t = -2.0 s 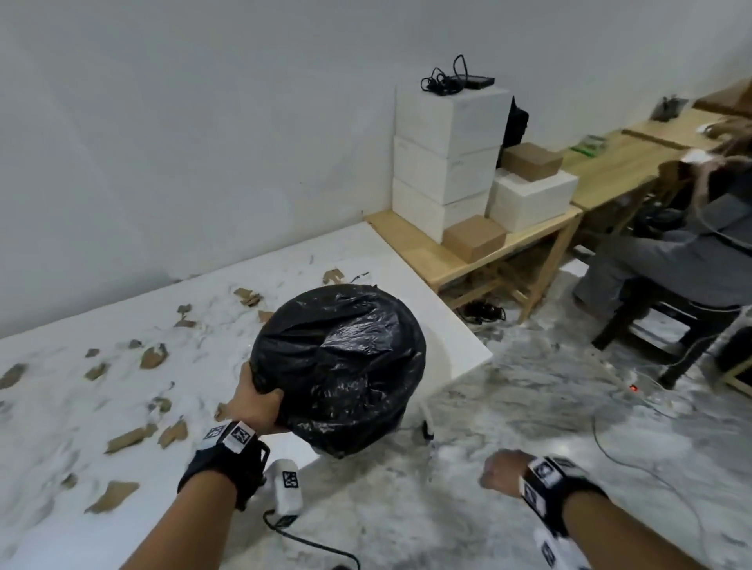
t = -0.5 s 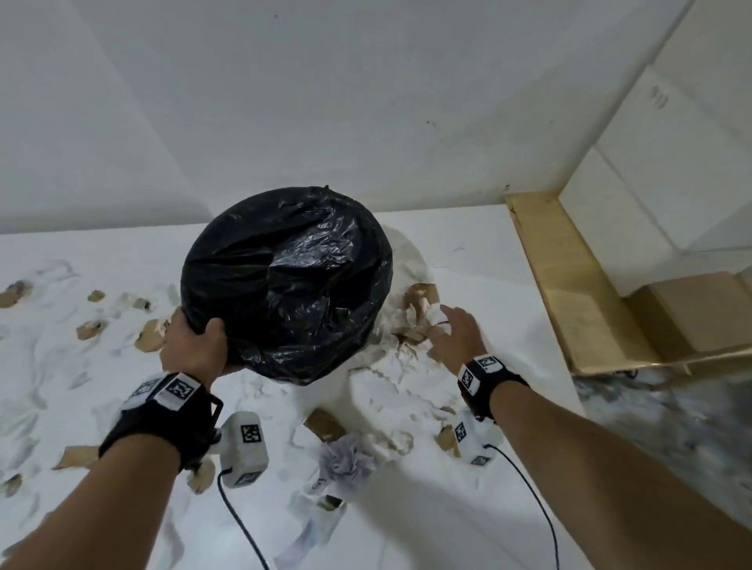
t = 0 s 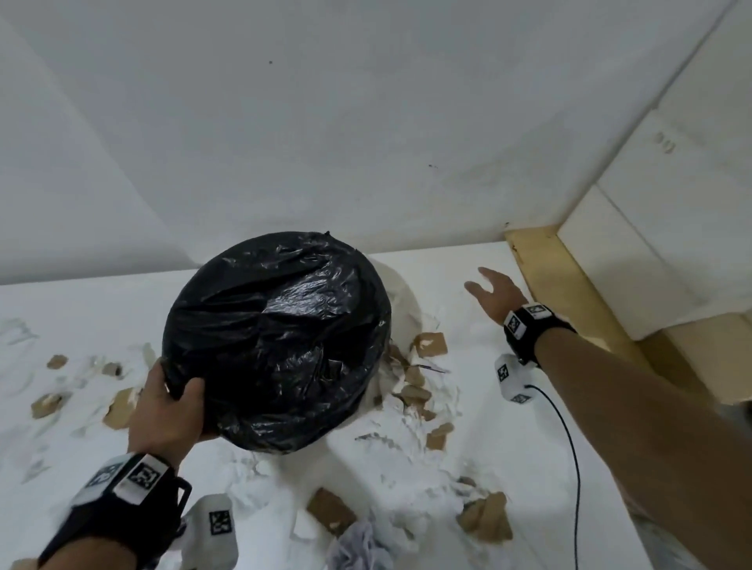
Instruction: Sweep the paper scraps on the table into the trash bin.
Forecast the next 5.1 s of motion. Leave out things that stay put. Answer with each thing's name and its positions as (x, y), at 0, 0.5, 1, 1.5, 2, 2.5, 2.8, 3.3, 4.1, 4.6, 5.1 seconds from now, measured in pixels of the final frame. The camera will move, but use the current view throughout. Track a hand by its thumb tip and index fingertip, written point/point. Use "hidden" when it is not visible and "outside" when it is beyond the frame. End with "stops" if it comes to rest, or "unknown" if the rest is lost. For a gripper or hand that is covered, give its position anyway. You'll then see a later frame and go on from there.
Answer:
trash bin with black liner: (277, 340) (262, 330) (223, 341) (179, 348) (170, 334) (195, 360) (200, 346) (194, 371) (117, 389) (136, 377) (203, 346)
pile of paper and cardboard scraps: (414, 414) (405, 405) (388, 428) (382, 402) (364, 413) (370, 414) (387, 434) (353, 459) (291, 474) (288, 460) (262, 514)
left hand: (205, 376)/(194, 360) (191, 367)/(183, 349) (138, 386)/(129, 363) (88, 399)/(86, 379) (75, 396)/(72, 379) (98, 428)/(93, 412) (108, 421)/(102, 409) (91, 433)/(88, 403) (6, 466)/outside (34, 452)/(23, 422) (106, 411)/(94, 383)
right hand: (465, 282)/(480, 269) (388, 303)/(395, 283) (323, 334)/(327, 316) (348, 266)/(348, 250) (357, 329)/(351, 304) (364, 362)/(371, 343) (464, 403)/(474, 383) (358, 481)/(393, 453) (323, 445)/(352, 428) (326, 407)/(363, 378) (398, 379)/(430, 362)

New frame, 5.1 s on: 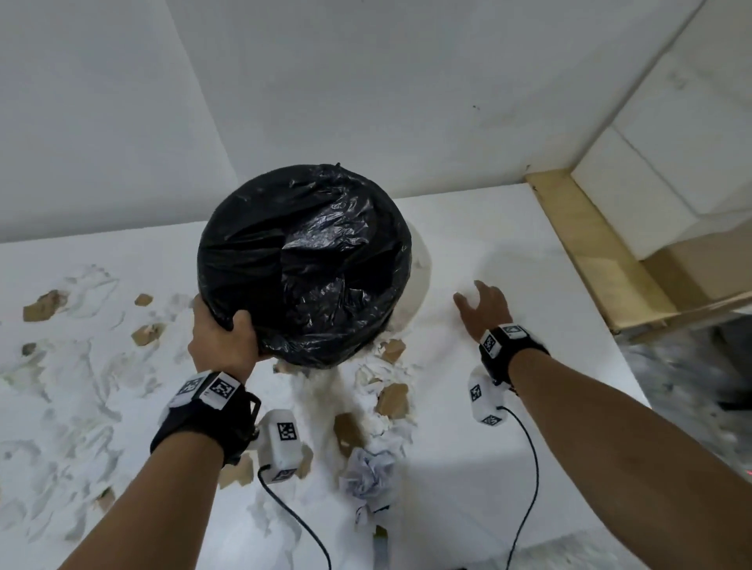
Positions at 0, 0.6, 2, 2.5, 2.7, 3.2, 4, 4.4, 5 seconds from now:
trash bin with black liner: (304, 264) (319, 254) (182, 305) (194, 311) (197, 314) (195, 321) (185, 401) outside outside
pile of paper and cardboard scraps: (370, 394) (377, 384) (343, 382) (346, 386) (348, 382) (338, 392) (355, 422) stops
left hand: (238, 316)/(218, 297) (258, 301)/(238, 288) (117, 374)/(99, 365) (124, 386)/(107, 372) (130, 386)/(113, 371) (118, 395)/(104, 379) (92, 516)/(78, 512) outside outside
right hand: (456, 296)/(478, 283) (408, 304)/(424, 287) (312, 265)/(315, 253) (353, 267)/(359, 248) (344, 290)/(348, 273) (334, 314)/(341, 296) (352, 363)/(362, 342) (407, 466)/(400, 430) outside

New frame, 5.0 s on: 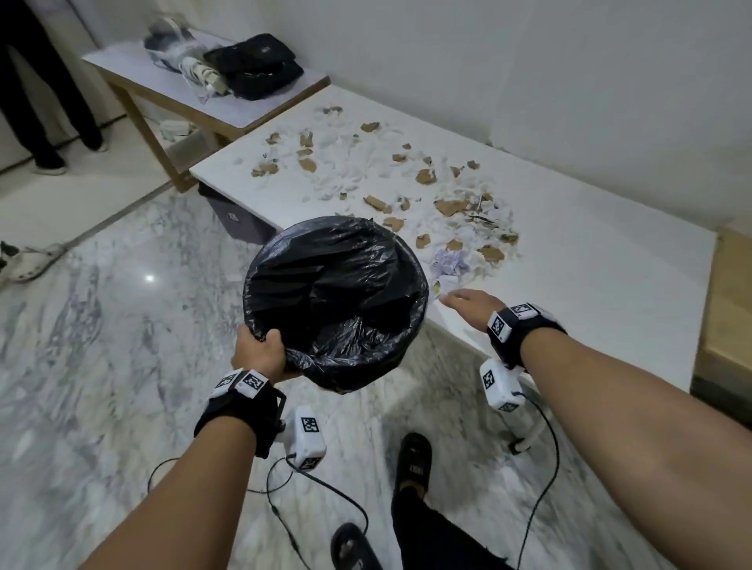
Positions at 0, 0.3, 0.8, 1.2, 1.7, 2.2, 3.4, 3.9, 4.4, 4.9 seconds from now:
trash bin with black liner: (336, 302) (324, 356) (350, 382) (373, 368) (374, 362) (376, 361) (370, 358) (357, 356) (346, 349) (345, 349)
pile of paper and cardboard scraps: (464, 217) (464, 217) (464, 217) (458, 222) (462, 220) (462, 219) (462, 219) (447, 217) (441, 213) (459, 213)
crumpled lavender-white paper: (448, 263) (448, 263) (448, 263) (444, 261) (435, 272) (416, 284) (383, 326) (358, 334) (346, 325) (350, 329)
paper strip with yellow patch: (435, 289) (435, 289) (435, 289) (435, 289) (413, 311) (386, 320) (359, 362) (339, 365) (333, 356) (329, 358)
left hand: (273, 334)/(263, 333) (270, 386)/(257, 388) (304, 423)/(293, 424) (335, 400)/(327, 398) (333, 400)/(325, 397) (335, 397)/(329, 393) (337, 391)/(329, 388) (316, 393)/(308, 390) (306, 379)/(301, 377) (302, 379)/(296, 376)
right hand: (438, 296)/(448, 295) (444, 326)/(453, 324) (457, 267)/(471, 251) (444, 257)/(461, 248) (445, 249)/(460, 234) (432, 261)/(437, 254) (390, 311)/(386, 294) (389, 245)/(395, 231) (350, 323)/(346, 308) (419, 238)/(442, 225)

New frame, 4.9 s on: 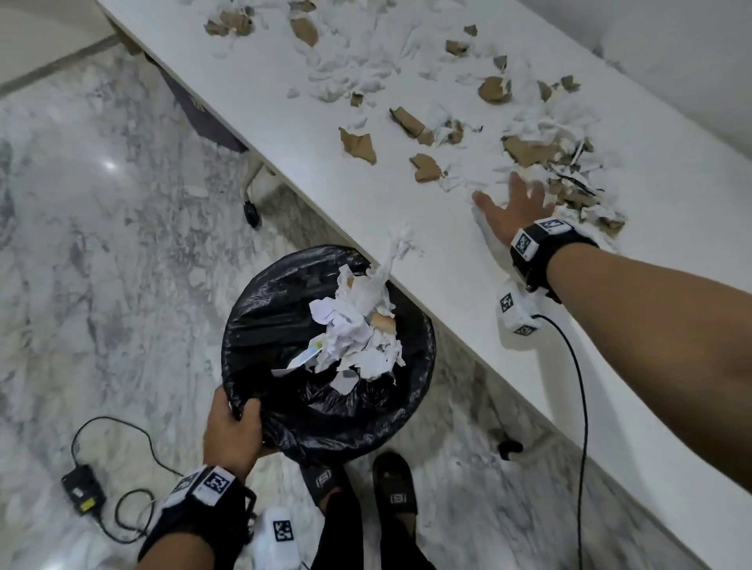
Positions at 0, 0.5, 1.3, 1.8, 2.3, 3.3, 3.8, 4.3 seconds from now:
trash bin with black liner: (328, 353) (319, 344) (319, 332) (309, 335) (281, 339) (275, 348) (204, 312) (337, 164)
crumpled lavender-white paper: (338, 321) (333, 312) (328, 296) (319, 296) hidden hidden (232, 322) (368, 177)
paper strip with yellow patch: (302, 358) (300, 349) (300, 336) (292, 341) (266, 347) (251, 387) (182, 355) (296, 213)
left hand: (253, 399)/(246, 385) (250, 387)/(248, 371) (247, 369)/(244, 356) (237, 378)/(235, 361) (208, 388)/(203, 374) (190, 403)/(185, 380) (75, 370)/(76, 339) (211, 193)/(212, 177)
right hand: (474, 198)/(512, 181) (364, 287)/(381, 250) (330, 302)/(331, 271) (332, 251)/(340, 223) (264, 276)/(268, 241) (234, 324)/(249, 312) (320, 224)/(317, 217) (591, 220)/(614, 243)

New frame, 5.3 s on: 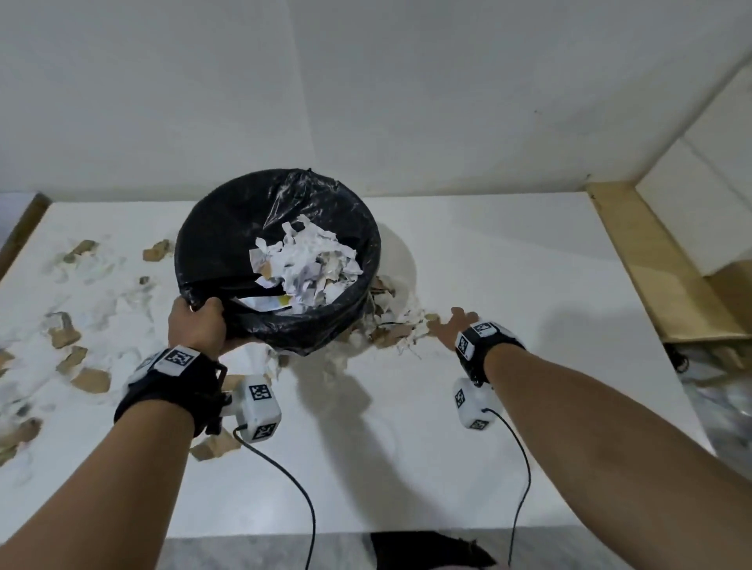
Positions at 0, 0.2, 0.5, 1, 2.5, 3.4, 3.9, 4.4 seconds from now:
trash bin with black liner: (277, 260) (264, 241) (232, 234) (199, 248) (190, 242) (164, 249) (134, 263) (189, 264)
pile of paper and cardboard scraps: (390, 320) (374, 316) (358, 315) (343, 314) (334, 335) (306, 352) (282, 364) (310, 368)
crumpled lavender-white paper: (301, 266) (288, 246) (255, 242) (221, 256) (214, 249) (188, 255) (160, 268) (211, 273)
paper strip with yellow patch: (266, 303) (252, 284) (219, 276) (183, 285) (180, 282) (154, 292) (125, 308) (172, 306)
left hand: (214, 306)/(207, 298) (204, 289)/(202, 278) (168, 278)/(170, 268) (133, 284)/(135, 275) (133, 287)/(131, 277) (103, 298)/(101, 286) (70, 318)/(70, 306) (120, 308)/(122, 296)
right hand: (428, 319)/(454, 312) (406, 313)/(434, 307) (359, 325)/(389, 313) (356, 290)/(375, 277) (349, 275)/(361, 260) (283, 297)/(290, 277) (269, 348)/(273, 327) (327, 338)/(353, 313)

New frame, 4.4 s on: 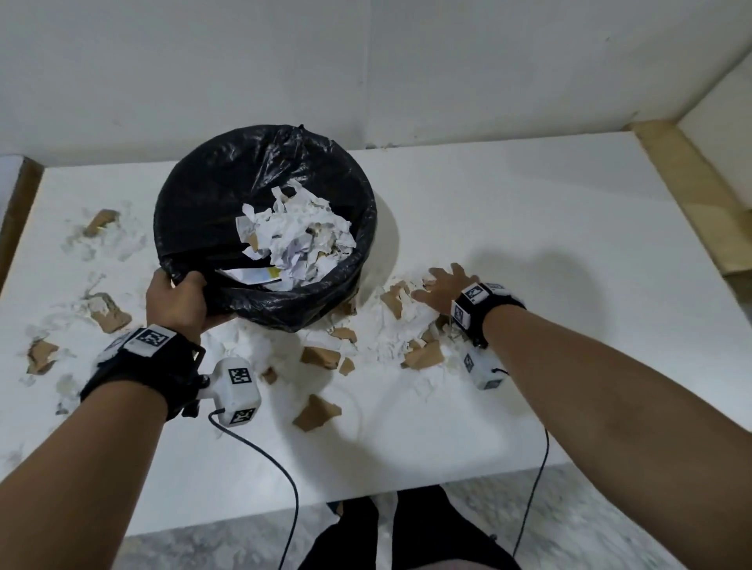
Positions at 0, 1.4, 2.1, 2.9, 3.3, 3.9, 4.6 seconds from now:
trash bin with black liner: (266, 226) (264, 221) (267, 221) (255, 250) (263, 350) outside outside
pile of paper and cardboard scraps: (394, 329) (401, 347) (401, 347) (401, 347) (401, 347) (401, 347) (393, 348)
crumpled lavender-white paper: (290, 235) (290, 232) (291, 230) (282, 257) (295, 342) outside (430, 568)
paper strip with yellow patch: (253, 275) (253, 270) (257, 272) (237, 303) (264, 413) outside outside
left hand: (201, 280)/(198, 267) (201, 275)/(197, 263) (204, 280)/(200, 266) (178, 312)/(174, 298) (203, 459)/(188, 441) outside outside
right hand: (413, 297)/(429, 270) (415, 261)/(429, 241) (442, 288)/(450, 270) (406, 296)/(426, 285) (441, 320)/(451, 305) (510, 513)/(507, 475) (472, 442)/(450, 410)

